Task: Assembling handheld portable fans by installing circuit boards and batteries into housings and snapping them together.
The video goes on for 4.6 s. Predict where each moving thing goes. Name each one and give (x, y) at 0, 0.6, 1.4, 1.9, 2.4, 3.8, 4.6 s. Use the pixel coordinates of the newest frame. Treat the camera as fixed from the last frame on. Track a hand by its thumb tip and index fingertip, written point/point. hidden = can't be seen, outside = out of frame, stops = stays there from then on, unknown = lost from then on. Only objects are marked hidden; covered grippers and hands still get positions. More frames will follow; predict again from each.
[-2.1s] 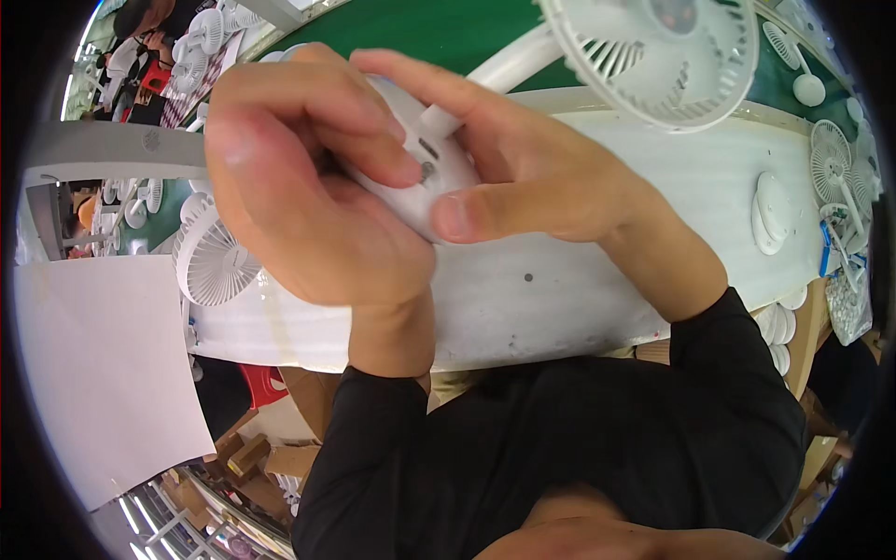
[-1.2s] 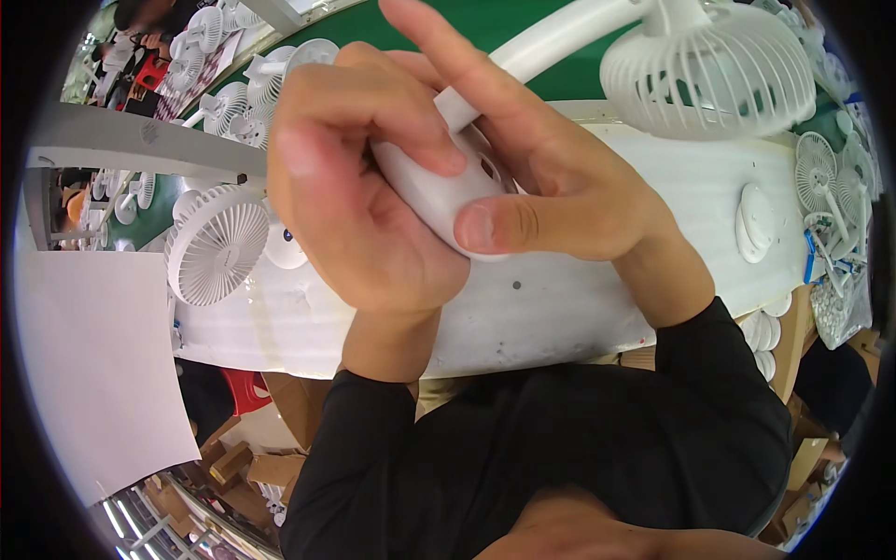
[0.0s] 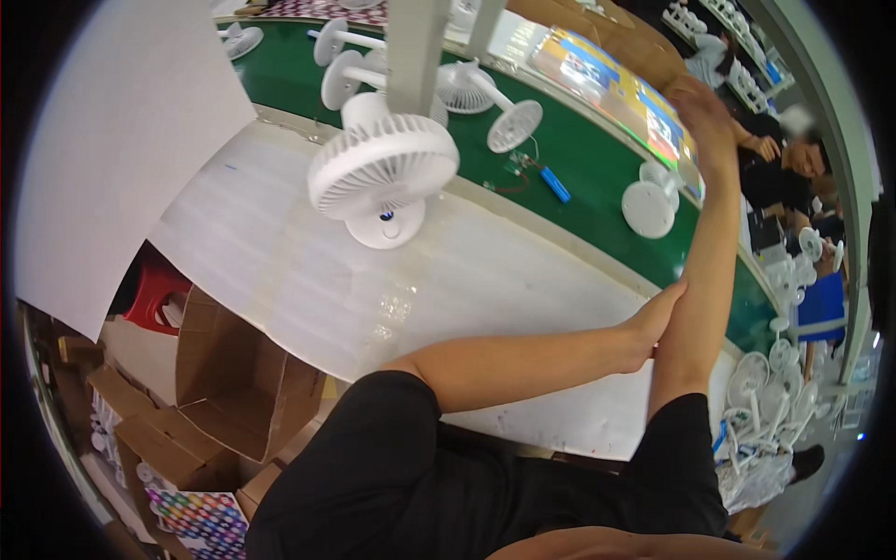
white portable fan: hidden hidden hidden hidden (765, 414) (597, 392) (602, 422)
blue cylindrical battery: hidden hidden hidden hidden hidden (574, 443) (572, 472)
white fan with open base: (490, 101) (482, 94) (404, 52) hidden hidden hidden hidden
left hand: (679, 279)/(689, 308) (710, 238)/(683, 254) (715, 268)/(694, 278) (674, 352)/(670, 354) (572, 438)/(576, 427) (587, 415)/(592, 387) (589, 422)/(592, 413)
right hand: (679, 104)/(679, 84) (487, 128)/(518, 81) (415, 86)/(415, 54) (835, 295)/(842, 280) (770, 420)/(781, 416) (630, 401)/(632, 386) (610, 418)/(611, 412)

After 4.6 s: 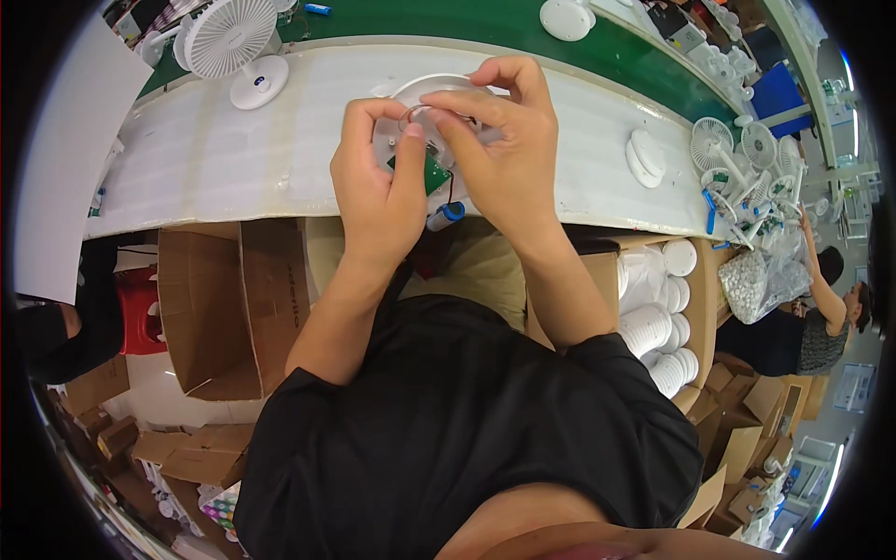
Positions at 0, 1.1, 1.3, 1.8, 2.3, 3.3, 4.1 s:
white portable fan: (437, 129) (434, 130) (435, 127) (421, 144) (415, 149) (359, 151) (397, 173)
round white base cover: (648, 153) (648, 153) (648, 153) (648, 153) (648, 153) (624, 148) (415, 201)
blue cylindrical battery: (445, 216) (461, 201) (460, 216) (405, 228) (420, 149) (353, 155) hidden
left hand: (420, 135)/(417, 122) (380, 134)/(390, 117) (384, 137)/(395, 118) (374, 156)/(378, 136) (382, 163)/(378, 145) (305, 171)/(285, 132) (350, 216)/(312, 175)
right hand: (445, 121)/(433, 107) (510, 176)/(516, 168) (472, 211)/(475, 191) (435, 220)/(416, 200) (452, 163)/(457, 142) (623, 149)/(641, 136) (443, 200)/(453, 137)

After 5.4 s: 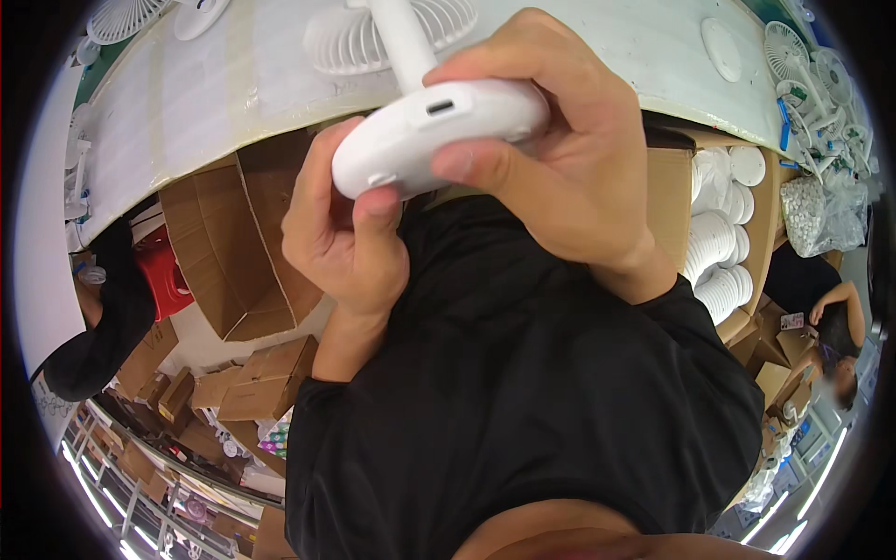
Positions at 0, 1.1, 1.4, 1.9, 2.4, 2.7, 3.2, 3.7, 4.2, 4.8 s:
white portable fan: (417, 77) (446, 104) (439, 78) (443, 85) (451, 83) (476, 89) (508, 85) outside outside outside
round white base cover: (441, 151) (349, 184) (355, 201) (359, 205) (362, 229) (376, 230) (403, 210) (447, 5) outside outside
left hand: (364, 197)/(352, 129) (192, 119)/(284, 81) (240, 200)/(354, 150) (226, 176)/(351, 158) (241, 238)/(373, 196) (207, 181)/(352, 163) (236, 153)/(371, 152) (340, 37)/(356, 37) (348, 93)/(355, 81) (380, 98)/(375, 88)
right hand: (446, 167)/(426, 85) (402, 204)/(346, 88) (378, 222)/(326, 95) (394, 235)/(338, 93) (399, 257)/(332, 79) (411, 263)/(352, 71) (440, 225)/(381, 65) (464, 26)/outside outside outside

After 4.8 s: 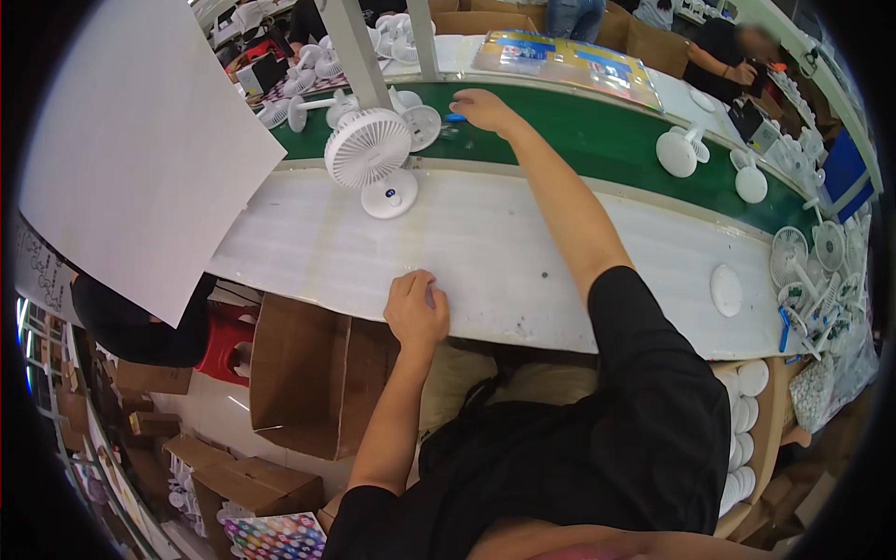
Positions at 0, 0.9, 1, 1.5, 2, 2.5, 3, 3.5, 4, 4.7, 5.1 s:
stack of round white covers: hidden (703, 436) (703, 436) (724, 432) (695, 450) (786, 412) (708, 242) (694, 243) (687, 229) (679, 224) (679, 224)
stack of round white covers: hidden (695, 462) (695, 462) (695, 462) (695, 462) (695, 462) (695, 462) (695, 462) (695, 462) (695, 462) (690, 440)
left hand: (432, 292)/(430, 281) (465, 235)/(470, 236) (470, 234)/(474, 236) (477, 239)/(485, 242) (467, 262)/(476, 262) (510, 273)/(518, 274) (514, 247)/(521, 243) (448, 128)/(438, 117) (500, 266)/(508, 237) (467, 232)/(476, 217) (477, 254)/(485, 239)
right hand: (460, 109)/(463, 97) (750, 388)/(756, 384) (756, 377)/(763, 376) (721, 428)/(733, 418) (708, 444)/(736, 421) (784, 410)/(804, 401) (724, 243)/(740, 240) (715, 258)/(728, 250) (707, 254)/(721, 251) (687, 420)/(703, 414) (690, 439)/(702, 437)

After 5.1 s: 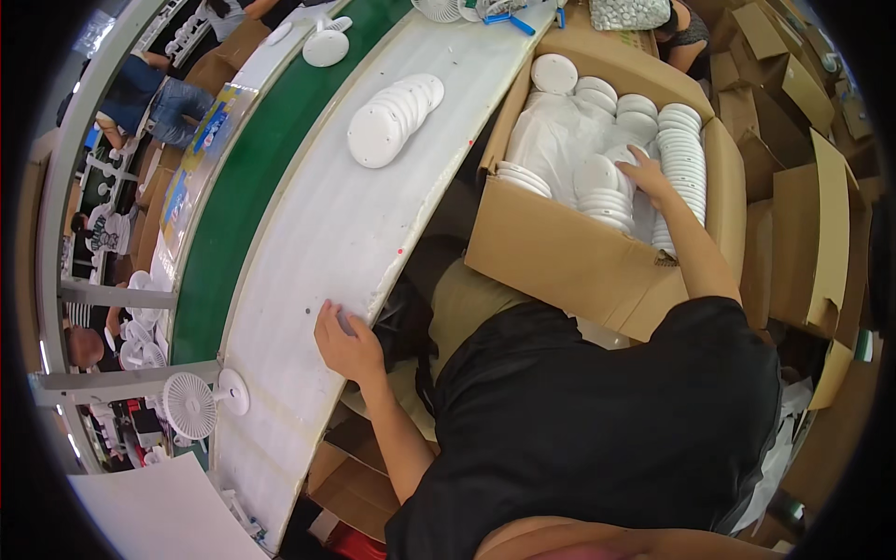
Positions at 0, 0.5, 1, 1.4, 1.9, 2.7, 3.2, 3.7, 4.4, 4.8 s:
stack of round white covers: (610, 174) (635, 166) (418, 110) (351, 146) (361, 148) (361, 148) (310, 229) (315, 175) (363, 149) (380, 145)
left hand: (347, 320)/(338, 307) (356, 317)/(347, 305) (513, 286)/(515, 274) (378, 192)/(344, 171) (403, 214)/(382, 192) (386, 179)/(362, 177) (316, 235)/(292, 232) (331, 177)/(303, 165) (385, 180)/(353, 161) (408, 187)/(368, 171)
right hand: (617, 162)/(624, 146) (636, 140)/(647, 127) (432, 65)/(449, 43) (381, 117)/(385, 89) (512, 250)/(518, 249) (485, 260)/(472, 258) (341, 151)/(339, 140) (357, 189)/(350, 184) (401, 122)/(399, 90) (404, 110)/(404, 78)

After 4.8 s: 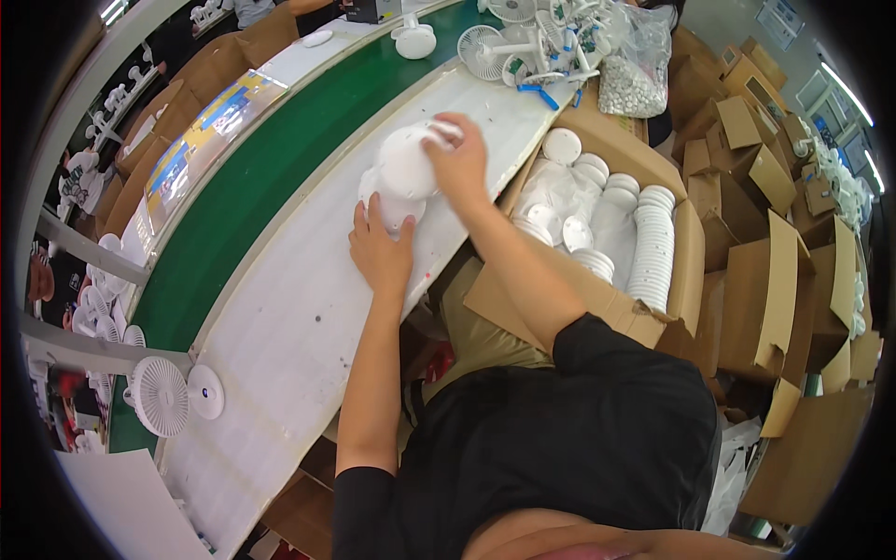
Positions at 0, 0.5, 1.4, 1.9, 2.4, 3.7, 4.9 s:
stack of round white covers: (402, 175) (400, 284) stops
white fan with open base: (497, 53) (497, 53) (529, 77) (492, 157) (499, 155) (132, 412) (145, 372)
left hand: (408, 226)/(371, 201) (386, 307)/(353, 274) (343, 439)/(334, 425) (281, 481)/(275, 473) (260, 430)/(261, 425) (174, 374)/(151, 377) (158, 354)/(146, 343)
right hand: (429, 148)/(436, 118) (469, 124)/(485, 101) (571, 68)/(578, 74) (524, 144)/(536, 144) (509, 98)/(526, 83) (175, 321)/(174, 322) (157, 328)/(148, 326)

